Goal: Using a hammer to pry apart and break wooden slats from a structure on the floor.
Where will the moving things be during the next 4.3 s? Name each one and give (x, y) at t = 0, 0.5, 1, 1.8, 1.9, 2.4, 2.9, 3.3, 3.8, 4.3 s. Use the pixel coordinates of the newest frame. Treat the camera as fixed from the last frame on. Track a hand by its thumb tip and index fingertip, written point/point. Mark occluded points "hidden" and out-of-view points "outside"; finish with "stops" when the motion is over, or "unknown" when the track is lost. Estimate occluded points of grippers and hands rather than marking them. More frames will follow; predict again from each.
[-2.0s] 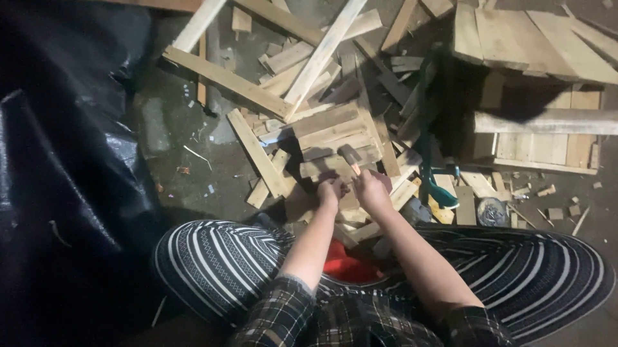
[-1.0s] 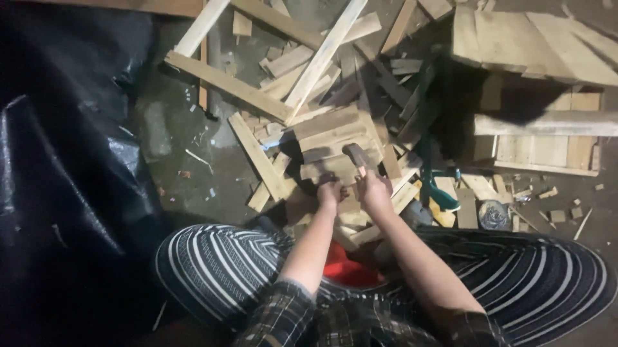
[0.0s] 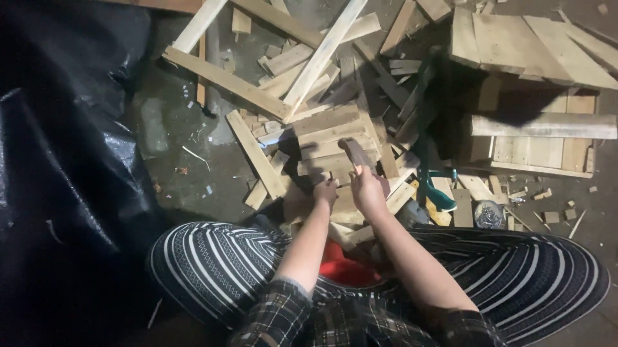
claw hammer: (359, 171) (364, 170) (359, 173) (463, 176) (494, 187) (468, 198) (443, 202) (484, 190) (479, 158) (411, 169)
slatted wooden panel: (330, 142) (330, 143) (334, 141) (336, 132) (335, 124) (329, 118) (334, 123) (361, 89) (343, 117) (356, 78)
left hand: (338, 180)/(337, 184) (335, 181)/(335, 185) (332, 179)/(334, 182) (342, 160)/(338, 161) (342, 159)/(337, 155) (339, 154)/(337, 156) (346, 144)/(342, 148) (327, 126)/(321, 122) (298, 144)/(300, 142) (313, 130)/(313, 131)
right hand: (350, 174)/(361, 174) (363, 166)/(362, 176) (353, 175)/(360, 177) (431, 178)/(436, 182) (462, 190)/(464, 190) (447, 204)/(447, 209) (423, 206)/(422, 202) (478, 189)/(459, 190) (447, 153)/(450, 144) (396, 147)/(402, 150)

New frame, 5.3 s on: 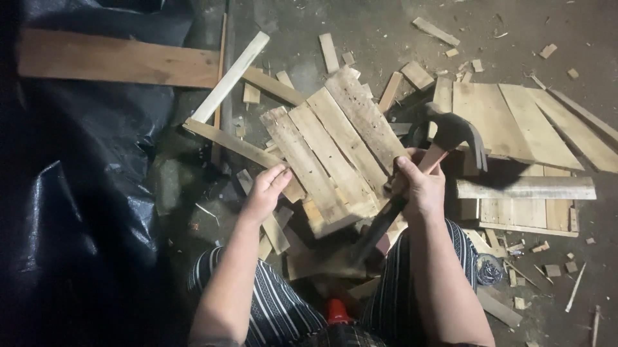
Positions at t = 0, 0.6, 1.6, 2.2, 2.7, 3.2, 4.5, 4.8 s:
claw hammer: (410, 183) (387, 191) (393, 192) (381, 197) (383, 196) (382, 204) (354, 236) (348, 243)
slatted wooden panel: (333, 145) (321, 125) (336, 127) (319, 126) (323, 125) (293, 119) (323, 190) (320, 198)
left hand: (288, 173)/(290, 184) (283, 167)/(287, 170) (313, 179)/(309, 180) (330, 182)/(323, 183) (326, 185)/(321, 173) (304, 169)/(299, 163) (290, 195)/(298, 182) (294, 204)/(301, 194)
right hand: (397, 158)/(408, 152) (375, 171)/(385, 164) (381, 166)/(390, 164) (369, 170)/(373, 176) (371, 170)/(376, 175) (389, 160)/(379, 165) (347, 224)/(359, 227) (342, 235)/(349, 236)

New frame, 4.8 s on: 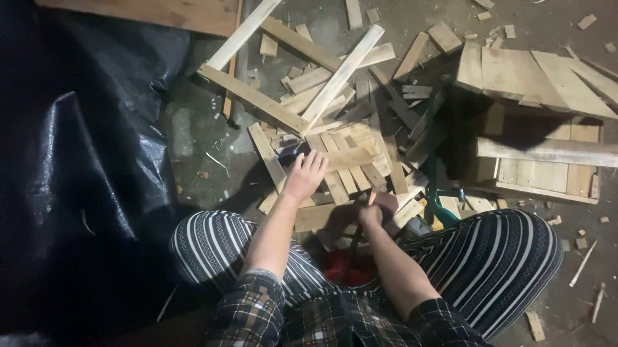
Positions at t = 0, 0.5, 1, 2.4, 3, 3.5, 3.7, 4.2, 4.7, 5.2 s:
claw hammer: (365, 214) (364, 212) (362, 214) (355, 214) (355, 214) (355, 214) (355, 214) (355, 214) (355, 214) (356, 204)
slatted wooden panel: (346, 162) (343, 130) (337, 143) (330, 132) stops
brown wooden slat: (396, 172) (396, 172) (396, 172) (386, 151) (364, 140) (335, 165) (330, 163) (331, 164) (331, 171) (328, 173)
left hand: (319, 166)/(326, 157) (328, 156)/(318, 151) (334, 172)/(328, 174) (281, 170)/(280, 158) (291, 162)/(291, 149) (287, 163)/(286, 150) (289, 163)/(287, 150) (295, 151)/(286, 152) (304, 168)/(297, 167) (300, 165)/(293, 165)
right hand: (358, 207)/(365, 209) (358, 202)/(366, 205) (357, 207)/(366, 207) (388, 178)/(396, 177) (388, 161)/(388, 161) (361, 168)/(365, 176) (356, 173)/(363, 175) (354, 167)/(360, 162) (355, 175)/(358, 171) (349, 187)/(364, 196)

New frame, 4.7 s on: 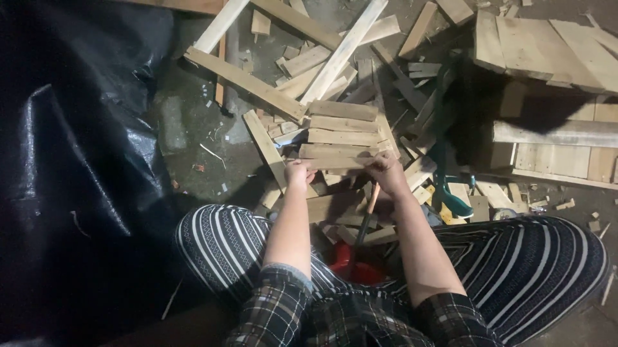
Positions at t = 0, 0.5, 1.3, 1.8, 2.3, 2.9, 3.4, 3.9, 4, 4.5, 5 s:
claw hammer: (369, 212) (367, 202) (399, 201) (393, 199) (397, 207) (393, 197) stops
brown wooden slat: (338, 164) (333, 164) (335, 164) (324, 177) (315, 196) (303, 186) (303, 186) (303, 186) (303, 186) (303, 186) hidden
left hand: (309, 161)/(301, 160) (304, 157)/(296, 157) (300, 148)/(295, 148) (295, 152)/(287, 153) (291, 182)/(285, 178) (244, 106)/(245, 92) (243, 134)/(240, 123) (249, 135)/(244, 125) (249, 136)/(245, 126) (254, 145)/(250, 130) (264, 148)/(262, 134)
right hand: (366, 170)/(368, 165) (360, 183)/(375, 192) (392, 198)/(399, 198) (387, 198)/(398, 193) (395, 184)/(411, 184) (328, 176)/(351, 179) (341, 170)/(358, 170) (329, 217)/(335, 197) (330, 221)/(331, 198) (277, 196)/(269, 187) (254, 187)/(252, 170)

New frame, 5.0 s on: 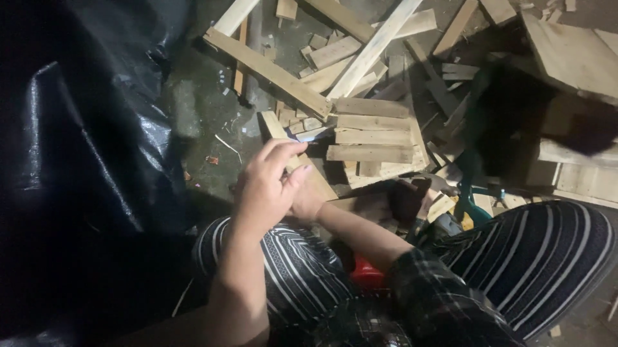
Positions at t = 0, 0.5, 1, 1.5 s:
short pale wooden slat: (301, 178) (363, 178) (346, 174) (357, 172)
left hand: (308, 167)/(306, 150) (315, 141)/(306, 132) (316, 166)/(311, 164) (321, 167)/(318, 161)
right hand: (276, 192)/(273, 174) (338, 180)/(340, 165) (372, 166)/(383, 157) (389, 174)/(398, 168)

